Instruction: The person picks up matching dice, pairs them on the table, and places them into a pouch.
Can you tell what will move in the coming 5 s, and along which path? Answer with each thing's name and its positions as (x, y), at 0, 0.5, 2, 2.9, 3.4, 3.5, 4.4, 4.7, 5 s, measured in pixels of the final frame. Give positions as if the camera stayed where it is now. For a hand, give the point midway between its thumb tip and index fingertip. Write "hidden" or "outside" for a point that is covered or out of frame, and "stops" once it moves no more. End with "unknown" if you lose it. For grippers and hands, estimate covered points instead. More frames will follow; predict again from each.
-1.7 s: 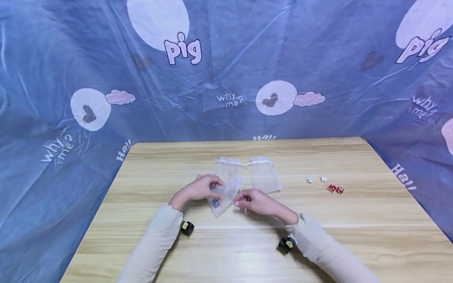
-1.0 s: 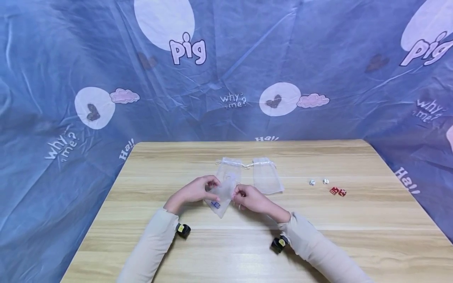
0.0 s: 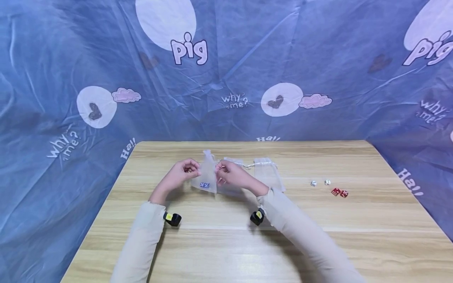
sheer pouch with blue dice: (206, 175) (198, 173) (193, 175) (193, 171) stops
left hand: (203, 172) (193, 172) (187, 171) (220, 167) (234, 175) (235, 178) (237, 185) stops
right hand: (220, 174) (211, 171) (210, 174) (246, 169) (267, 177) (274, 179) (319, 179) (338, 182) (344, 190)

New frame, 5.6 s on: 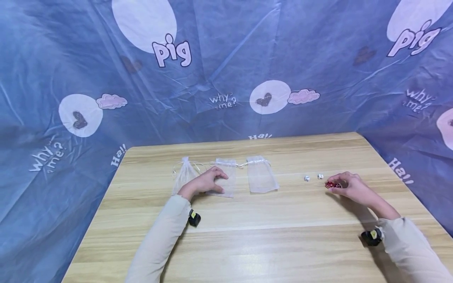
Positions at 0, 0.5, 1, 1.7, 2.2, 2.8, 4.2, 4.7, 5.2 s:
red die: (329, 185) (329, 184) (317, 185) (267, 205) (244, 217) (243, 221) stops
right hand: (335, 187) (334, 187) (323, 187) (271, 209) (249, 223) (249, 223) (346, 187) (348, 188) (344, 190)

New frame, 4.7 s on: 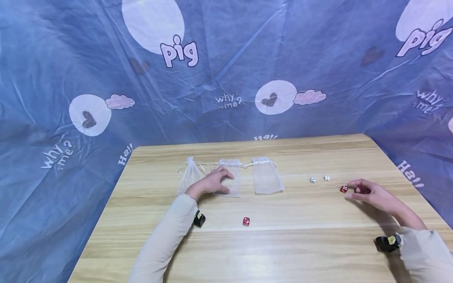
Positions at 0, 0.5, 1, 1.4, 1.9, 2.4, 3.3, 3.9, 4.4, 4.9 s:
red die: (343, 189) (344, 189) (344, 190) (338, 189) (304, 196) (271, 214) (258, 223) stops
left hand: (236, 187) (236, 187) (236, 187) (237, 187) (236, 187) (236, 187) (236, 187) (233, 181) (227, 173) (227, 173)
right hand: (356, 191) (352, 193) (351, 193) (346, 192) (310, 201) (277, 218) (264, 226) (263, 191) (246, 176) (240, 176)

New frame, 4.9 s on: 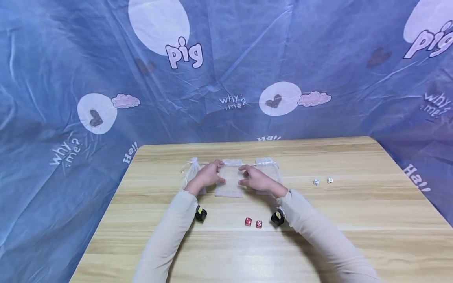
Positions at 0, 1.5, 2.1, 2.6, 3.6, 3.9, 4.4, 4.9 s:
sheer white drawstring pouch: (231, 178) (235, 185) (236, 187) (236, 186) (234, 188) stops
left hand: (229, 174) (227, 170) (230, 181) (229, 187) (234, 187) (236, 188) (241, 191) (243, 193)
right hand: (243, 177) (250, 171) (251, 181) (251, 182) (245, 187) (244, 186) stops

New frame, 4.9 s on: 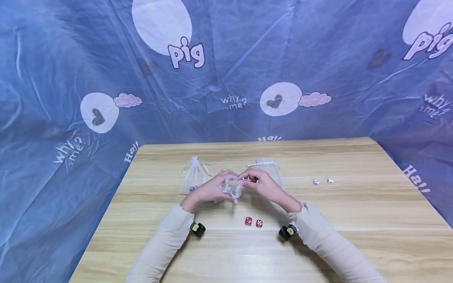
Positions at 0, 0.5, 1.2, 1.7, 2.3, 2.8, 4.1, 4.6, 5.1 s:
red die: (259, 223) (259, 223) (259, 223) (259, 223) (258, 201) (239, 184) hidden hidden hidden
right hand: (244, 183) (251, 183) (264, 220) (262, 229) (261, 205) (242, 187) (249, 199) (253, 220) (252, 226)

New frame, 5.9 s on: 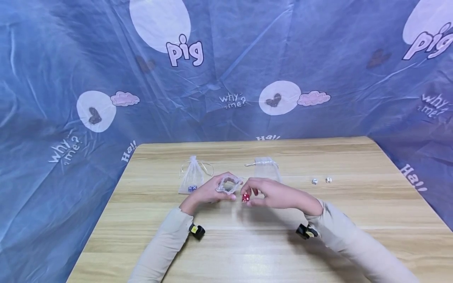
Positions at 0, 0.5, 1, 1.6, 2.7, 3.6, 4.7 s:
sheer white drawstring pouch: (228, 186) (224, 187) (225, 186) (231, 189) (231, 190) (232, 194) (242, 197)
red die: (246, 197) (231, 181) hidden hidden hidden hidden hidden
left hand: (242, 192) (241, 191) (241, 191) (239, 189) (228, 181) (212, 181) (241, 186)
right hand: (249, 202) (234, 185) (234, 182) (248, 187) (247, 188) (264, 188) (263, 194)

